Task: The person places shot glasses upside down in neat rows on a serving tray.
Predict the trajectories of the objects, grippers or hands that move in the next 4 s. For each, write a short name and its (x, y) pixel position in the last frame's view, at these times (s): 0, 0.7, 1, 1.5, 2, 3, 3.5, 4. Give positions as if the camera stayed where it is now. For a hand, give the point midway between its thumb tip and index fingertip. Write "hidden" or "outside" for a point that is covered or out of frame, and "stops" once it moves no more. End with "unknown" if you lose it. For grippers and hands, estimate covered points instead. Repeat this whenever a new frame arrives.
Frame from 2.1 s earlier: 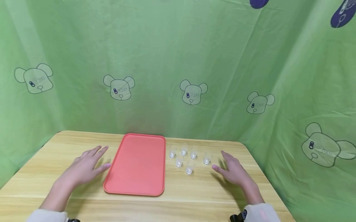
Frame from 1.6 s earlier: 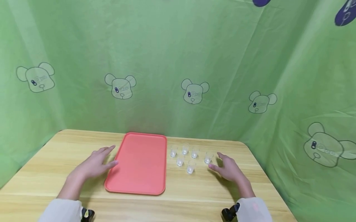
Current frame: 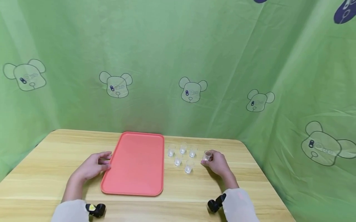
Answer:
clear shot glass: (207, 156) (207, 153) (206, 148) (198, 137) (181, 131) (147, 135) (134, 138) (128, 139)
right hand: (212, 157) (212, 155) (212, 149) (204, 140) (188, 134) (156, 138) (145, 139) (140, 138)

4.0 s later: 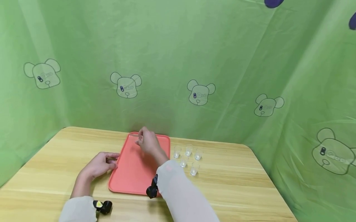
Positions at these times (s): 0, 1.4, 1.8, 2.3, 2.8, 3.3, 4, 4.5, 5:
clear shot glass: (136, 138) (134, 147) stops
right hand: (147, 138) (141, 143) (141, 144) (141, 144) (147, 137) (158, 131) (175, 129) (191, 129) (202, 136)

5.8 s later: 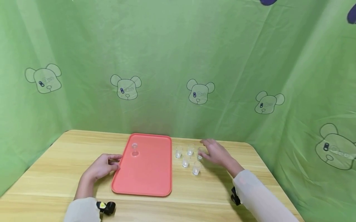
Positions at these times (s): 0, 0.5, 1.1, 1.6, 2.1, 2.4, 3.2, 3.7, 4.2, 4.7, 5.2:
clear shot glass: (200, 155) (201, 153) (201, 153) (202, 152) (207, 147) (205, 142) (191, 132) (175, 131) (165, 132) (160, 135) (157, 138)
right hand: (208, 147) (208, 153) (207, 157) (209, 155) (213, 149) (212, 145) (198, 136) (184, 135) (174, 136) (170, 138) (166, 141)

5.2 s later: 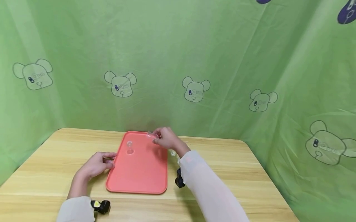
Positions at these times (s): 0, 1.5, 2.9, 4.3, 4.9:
clear shot glass: (152, 136) (145, 147) stops
right hand: (162, 139) (152, 144) (153, 141) (186, 149) (192, 156)

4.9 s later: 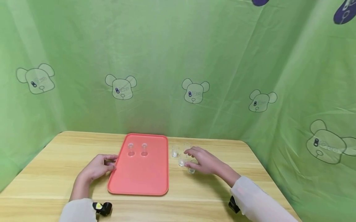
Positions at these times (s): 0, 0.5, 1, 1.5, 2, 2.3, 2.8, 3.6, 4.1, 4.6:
clear shot glass: (192, 168) (192, 168) (193, 166) (193, 166) (194, 166) (195, 164) (197, 161) (192, 149) (181, 145) (171, 140)
right hand: (193, 157) (196, 161) (197, 165) (198, 170) (199, 171) (201, 168) (204, 164) (198, 153) (188, 148) (179, 143)

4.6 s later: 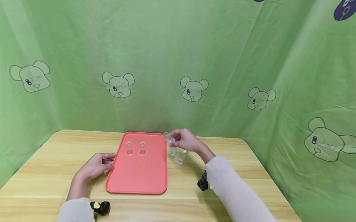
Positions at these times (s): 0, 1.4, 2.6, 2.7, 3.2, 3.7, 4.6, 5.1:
clear shot glass: (169, 138) (159, 137) (156, 147) stops
right hand: (177, 142) (168, 136) (163, 141) (163, 142) (162, 145) (162, 144) (164, 141) (172, 138)

